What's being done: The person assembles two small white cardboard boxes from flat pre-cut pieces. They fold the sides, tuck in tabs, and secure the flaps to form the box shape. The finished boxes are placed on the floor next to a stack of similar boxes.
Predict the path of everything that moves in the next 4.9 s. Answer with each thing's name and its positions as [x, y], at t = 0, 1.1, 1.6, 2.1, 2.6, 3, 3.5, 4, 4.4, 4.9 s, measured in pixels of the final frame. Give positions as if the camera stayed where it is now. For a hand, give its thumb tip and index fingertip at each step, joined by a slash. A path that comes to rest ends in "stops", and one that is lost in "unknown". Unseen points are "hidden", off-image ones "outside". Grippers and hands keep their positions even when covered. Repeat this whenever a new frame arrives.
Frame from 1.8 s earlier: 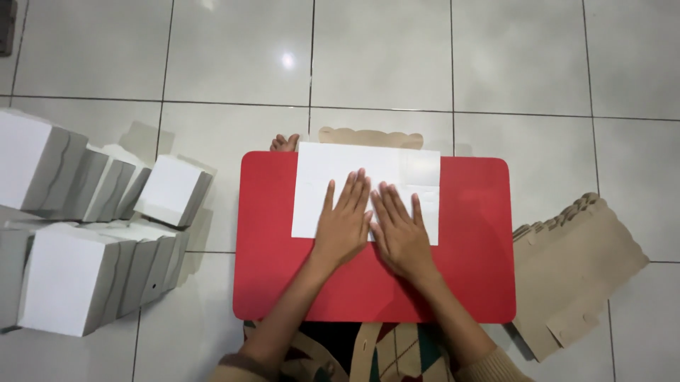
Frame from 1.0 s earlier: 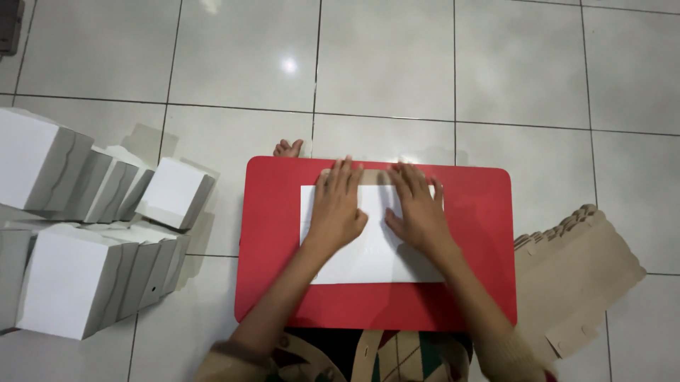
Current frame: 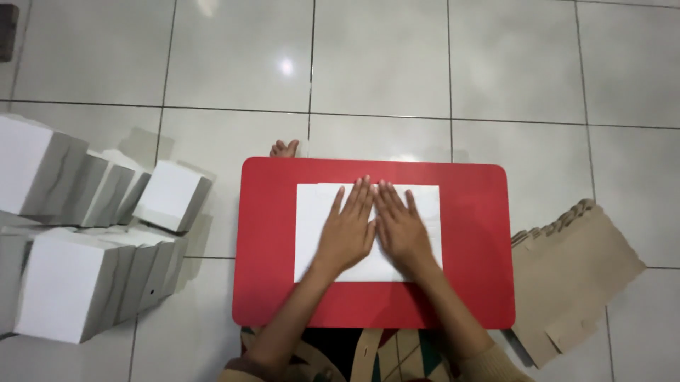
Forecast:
white cardboard box with scalloped lid: [368, 231] [370, 212] [356, 207] [361, 209] [364, 200] [367, 196] [365, 198] [368, 202] [361, 199] [360, 197]
left hand: [376, 221]/[375, 188] [312, 254]/[306, 247] [291, 236]/[261, 214] [315, 239]/[308, 209] [352, 248]/[358, 209] [377, 254]/[374, 214] [362, 252]/[346, 206] [367, 245]/[369, 215] [410, 265]/[399, 225] [419, 277]/[412, 230]
right hand: [377, 217]/[372, 191] [476, 243]/[485, 220] [433, 235]/[445, 211] [442, 246]/[423, 223] [410, 265]/[393, 216] [357, 271]/[366, 216] [367, 252]/[412, 209] [432, 215]/[444, 195] [406, 165]/[414, 164] [397, 162]/[394, 148]

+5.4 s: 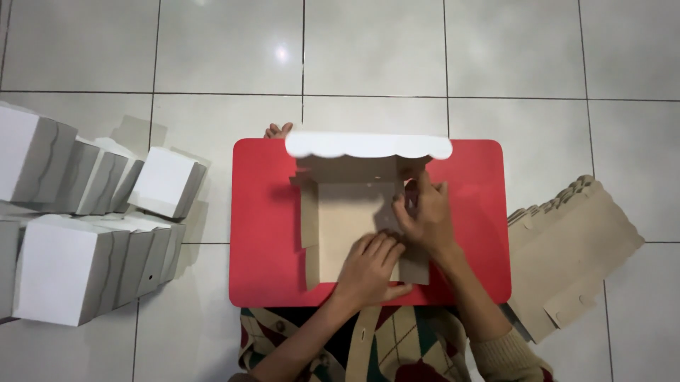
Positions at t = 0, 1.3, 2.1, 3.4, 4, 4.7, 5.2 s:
white cardboard box with scalloped lid: [363, 196] [331, 193] [327, 189] [326, 185] [332, 184] [353, 175] [344, 176]
left hand: [416, 290]/[404, 245] [384, 213]/[372, 221] [370, 193]/[359, 186] [374, 195]/[370, 195] [377, 203]/[373, 186] [383, 203]/[387, 183] [382, 191]/[381, 168]
right hand: [400, 198]/[404, 184] [390, 211]/[398, 203] [419, 202]/[411, 203] [384, 193]/[389, 203] [383, 193]/[392, 188] [393, 203]/[405, 189] [409, 191]/[404, 191]

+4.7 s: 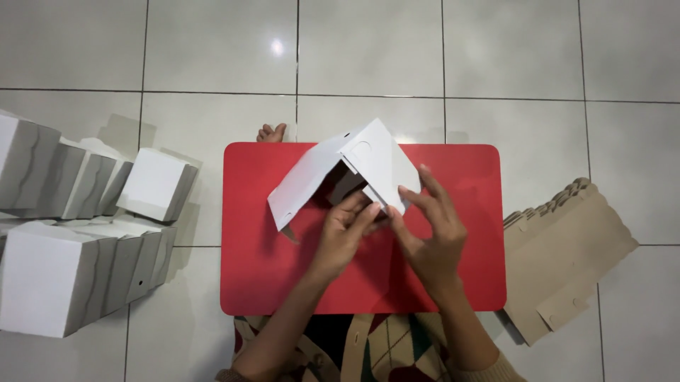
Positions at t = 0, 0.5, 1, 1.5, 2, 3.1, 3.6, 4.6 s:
white cardboard box with scalloped lid: [351, 175] [341, 177] [342, 174] [347, 174] [344, 157] [330, 184] [333, 175] [332, 177]
left hand: [381, 205]/[385, 184] [380, 192]/[379, 168] [380, 195]/[379, 167] [379, 213]/[383, 188] [362, 185]/[349, 156] [382, 214]/[372, 220] [377, 232]/[379, 211] [368, 211]/[364, 203]
right hand: [391, 205]/[404, 190] [408, 193]/[403, 193] [400, 194]/[397, 193] [393, 200]/[393, 202] [363, 236]/[429, 187] [364, 231]/[403, 182] [374, 228]/[400, 183] [401, 213]/[398, 195]

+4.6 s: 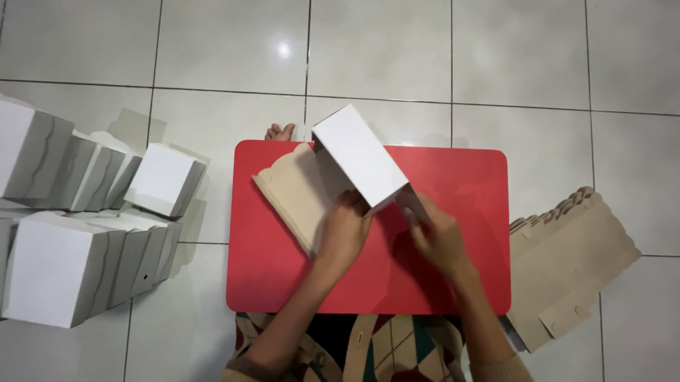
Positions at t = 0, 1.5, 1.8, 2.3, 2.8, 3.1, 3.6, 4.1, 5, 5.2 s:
white cardboard box with scalloped lid: [340, 175] [336, 171] [325, 179] [331, 176] [326, 184] [326, 185] [318, 184] [318, 178] stops
left hand: [374, 210]/[371, 202] [363, 211]/[364, 204] [365, 211]/[366, 206] [371, 226]/[371, 208] [358, 228]/[359, 211] [357, 219]/[363, 209] [361, 218]/[351, 212] [359, 210]/[354, 208] [362, 219]/[357, 208] [370, 219]/[361, 203]
right hand: [407, 213]/[405, 196] [377, 213]/[382, 218] [374, 210]/[375, 207] [363, 224]/[406, 182] [360, 226]/[400, 185] [361, 225]/[395, 187] [373, 212]/[376, 205] [375, 207]/[377, 206] [370, 209]/[372, 211] [371, 214]/[370, 208]

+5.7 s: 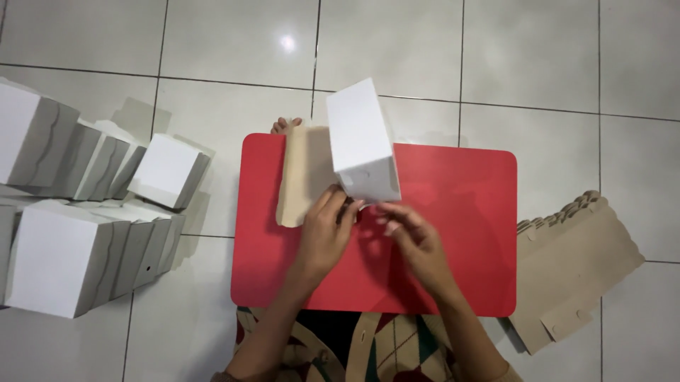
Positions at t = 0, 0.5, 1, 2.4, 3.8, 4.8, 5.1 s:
white cardboard box with scalloped lid: [345, 157] [354, 162] [348, 159] [356, 216] [369, 190] [357, 178] [353, 177]
left hand: [360, 203]/[358, 198] [378, 213]/[364, 200] [385, 206]/[374, 206] [392, 254]/[376, 227] [393, 231]/[384, 225] [388, 226]/[391, 214] [388, 227]/[391, 211]
right hand: [390, 224]/[380, 202] [391, 204]/[412, 166] [390, 202]/[408, 171] [370, 265]/[413, 212] [415, 233]/[416, 231] [401, 224]/[405, 228] [394, 224]/[402, 223]

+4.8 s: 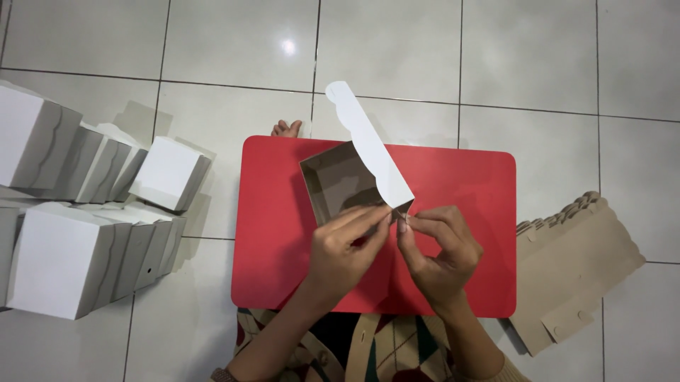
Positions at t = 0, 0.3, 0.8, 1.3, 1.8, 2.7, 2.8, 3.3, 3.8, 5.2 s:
white cardboard box with scalloped lid: [359, 172] [355, 170] [367, 175] [404, 202] [399, 196] [406, 227] [405, 231] [398, 231] [394, 229] [419, 217]
left hand: [390, 219]/[393, 207] [390, 220]/[393, 204] [402, 237]/[391, 217] [359, 249]/[356, 244] [349, 208]/[354, 176] [379, 287]/[401, 252] [377, 286]/[403, 251] [383, 292]/[411, 245] [381, 294]/[409, 247] [394, 199]/[391, 152]
right hand: [403, 217]/[406, 221] [396, 217]/[403, 215] [386, 227]/[406, 231] [482, 173]/[468, 143] [428, 244]/[425, 238] [405, 282]/[415, 281] [406, 282]/[413, 286] [417, 267]/[419, 271] [406, 268]/[416, 270] [482, 293]/[476, 203]

